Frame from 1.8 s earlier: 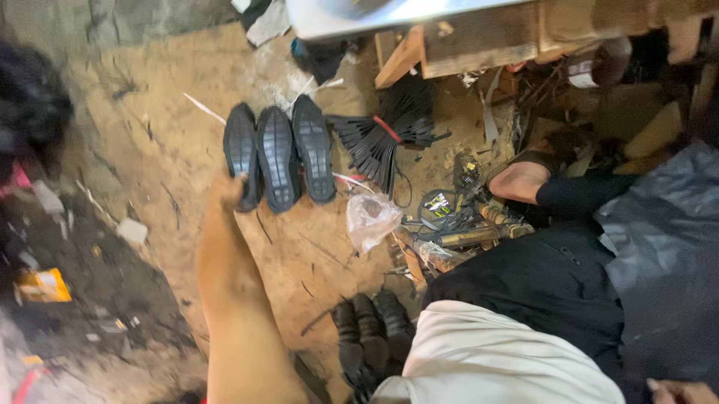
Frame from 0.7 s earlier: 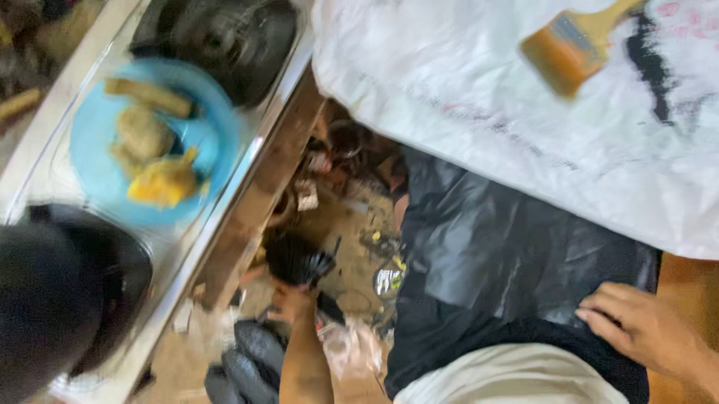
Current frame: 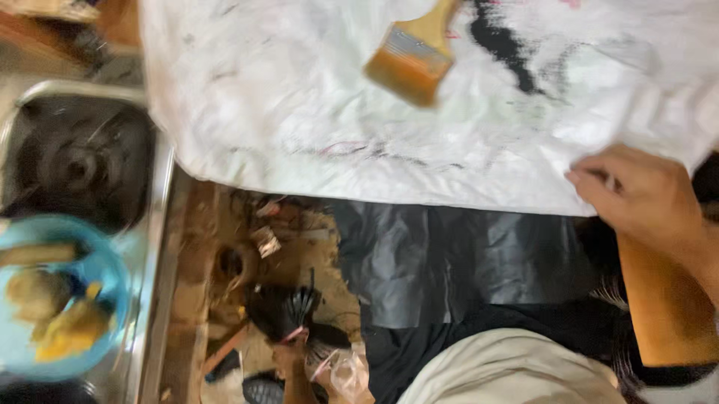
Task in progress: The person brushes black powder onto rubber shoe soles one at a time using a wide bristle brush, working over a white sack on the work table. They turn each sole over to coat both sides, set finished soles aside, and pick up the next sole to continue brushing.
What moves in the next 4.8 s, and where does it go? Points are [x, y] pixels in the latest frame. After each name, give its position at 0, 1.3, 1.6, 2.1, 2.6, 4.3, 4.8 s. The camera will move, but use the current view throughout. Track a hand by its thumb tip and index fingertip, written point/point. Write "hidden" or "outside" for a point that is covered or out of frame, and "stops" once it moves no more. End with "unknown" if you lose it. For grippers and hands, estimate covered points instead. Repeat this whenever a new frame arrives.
large bundle of black rubber soles: [290, 320] [344, 341] [334, 294] [369, 256] [369, 257] [369, 209] [361, 231]
small stack of black rubber soles: hidden hidden hidden hidden hidden [381, 151] [373, 167]
red-handled scissors: hidden hidden [542, 327] [560, 271] [613, 210] hidden hidden
red plastic tie string: [294, 334] [376, 356] [361, 299] [409, 263] hidden hidden hidden
left hand: [310, 321]/[294, 322] [380, 386]/[341, 338] [392, 354]/[359, 292] [437, 276]/[396, 223] [407, 242]/[353, 246] [396, 151]/[360, 161] [385, 175]/[353, 177]
right hand: [574, 186]/[576, 178] [617, 230]/[614, 220] [584, 352]/[551, 346] [602, 286]/[570, 296] [637, 225]/[608, 229] unknown

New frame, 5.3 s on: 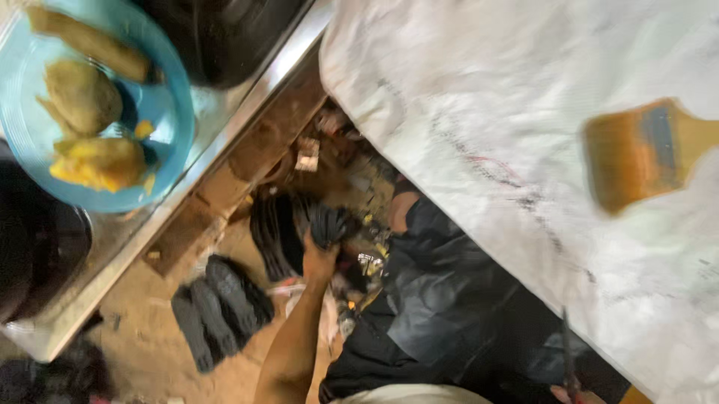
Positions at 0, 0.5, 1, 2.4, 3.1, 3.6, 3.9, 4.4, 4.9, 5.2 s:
small stack of black rubber soles: [330, 227] [389, 402] outside hidden hidden hidden hidden hidden outside outside
wide bristle brush with green-tipped handle: [657, 148] [657, 148] [657, 148] [657, 148] [669, 150] outside outside outside outside outside
red-handled scissors: [570, 365] outside outside outside stops
left hand: [340, 240]/[304, 220] [361, 378]/[343, 271] unknown
right hand: [532, 395]/[545, 375] outside outside outside outside outside outside outside outside outside

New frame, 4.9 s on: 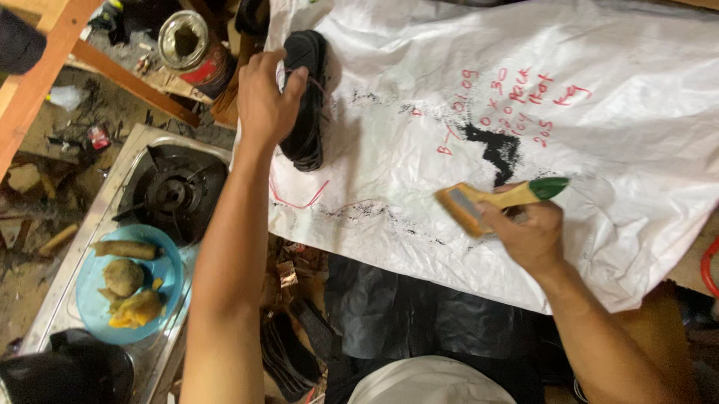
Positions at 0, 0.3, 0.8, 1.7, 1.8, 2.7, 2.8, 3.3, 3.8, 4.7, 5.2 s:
small stack of black rubber soles: [303, 101] [294, 110] [331, 95] stops
single black rubber sole: hidden hidden [380, 171] [263, 321] [265, 320] [417, 166] [417, 165] [421, 169] [438, 140] [435, 149] [435, 147]
wide bristle brush with green-tipped handle: [481, 204] [464, 235] [520, 209] [420, 161] [407, 125] [498, 150] [465, 158] [440, 123] [430, 180] [442, 133] [460, 78]
left hand: [303, 74]/[282, 52] [305, 65]/[276, 37] [367, 182]/[343, 158] [217, 337]/[211, 317] [228, 332]/[218, 312] [392, 221]/[388, 203] [393, 222]/[389, 204] [398, 219]/[394, 202] [409, 199]/[405, 181] stops
right hand: [482, 207]/[494, 195] [468, 238]/[480, 228] [529, 203]/[538, 198] [420, 152]/[431, 146] [407, 114]/[416, 115] [539, 136]/[534, 129] [478, 152]/[487, 137] [445, 126]/[454, 112] [442, 185]/[441, 171] [443, 144]/[448, 137] [463, 81]/[475, 83]

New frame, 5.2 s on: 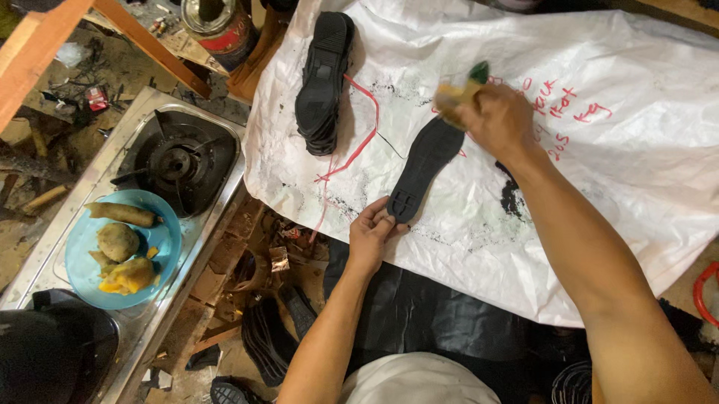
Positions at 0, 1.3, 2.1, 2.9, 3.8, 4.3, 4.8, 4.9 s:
single black rubber sole: [425, 166] [431, 157] [430, 160] [407, 199] [426, 174] [413, 184] [398, 183] [384, 179]
wide bristle brush with green-tipped handle: [458, 99] [442, 211] [495, 203] [459, 156] [409, 205] [468, 123] [504, 114] [456, 131]
left hand: [390, 217]/[390, 200] [396, 213]/[397, 197] [398, 214]/[401, 195] [362, 235]/[359, 225] [369, 220]/[374, 203] [374, 222]/[367, 201] [360, 204]/[363, 190] [355, 210]/[359, 198]
right hand: [461, 103]/[473, 107] [439, 218]/[446, 207] [493, 214]/[497, 208] [452, 161]/[461, 152] [411, 216]/[413, 199] [458, 135]/[473, 134] [493, 125]/[496, 122] [451, 146]/[455, 137]

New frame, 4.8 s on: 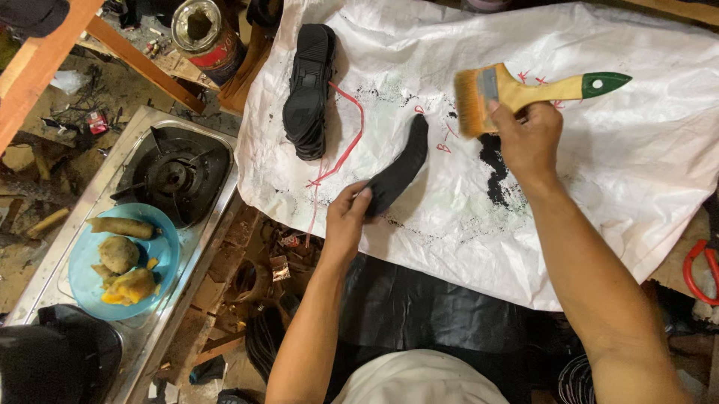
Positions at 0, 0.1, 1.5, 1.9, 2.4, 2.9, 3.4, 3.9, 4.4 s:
single black rubber sole: [402, 171] [388, 168] [407, 156] [397, 173] [401, 170] [409, 179] [414, 194] [410, 218] [404, 223]
wide bristle brush with green-tipped handle: [500, 94] [455, 115] [442, 206] [417, 143] [435, 113] [476, 152] [482, 162] [449, 168] [504, 162]
left hand: [367, 193]/[368, 181] [361, 200]/[365, 189] [356, 193]/[381, 189] [374, 213]/[377, 195] [372, 217]/[377, 201] [397, 235]/[399, 207] [406, 205]/[412, 195] [405, 235]/[401, 214] [396, 233]/[395, 213]
right hand: [490, 105]/[493, 104] [451, 129]/[454, 121] [458, 217]/[437, 201] [412, 147]/[425, 145] [432, 127]/[447, 131] [477, 160]/[473, 174] [471, 181]/[492, 156] [433, 195]/[454, 161] [488, 184]/[510, 158]

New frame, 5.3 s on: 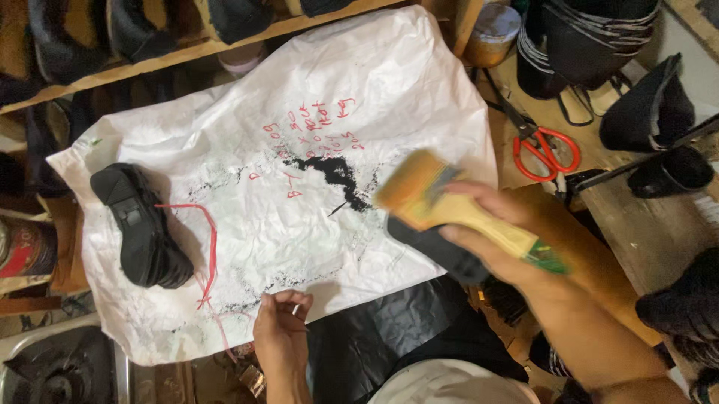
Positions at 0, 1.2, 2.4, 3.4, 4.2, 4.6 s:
single black rubber sole: [438, 247] [346, 214] [280, 204] [266, 213] [558, 121] [518, 124]
wide bristle brush with green-tipped handle: [436, 199] [352, 159] [267, 199] [322, 184] [356, 221] [363, 217]
left hand: [266, 296]/[293, 296] [355, 254]/[341, 220] [299, 261]/[289, 236] [284, 253]/[266, 228] [534, 153]/[523, 109] [521, 164]/[508, 143]
right hand: [445, 232]/[445, 191] [359, 198]/[363, 153] [273, 189]/[266, 176] [325, 187]/[328, 176] [358, 220]/[364, 217] [360, 217]/[369, 220]

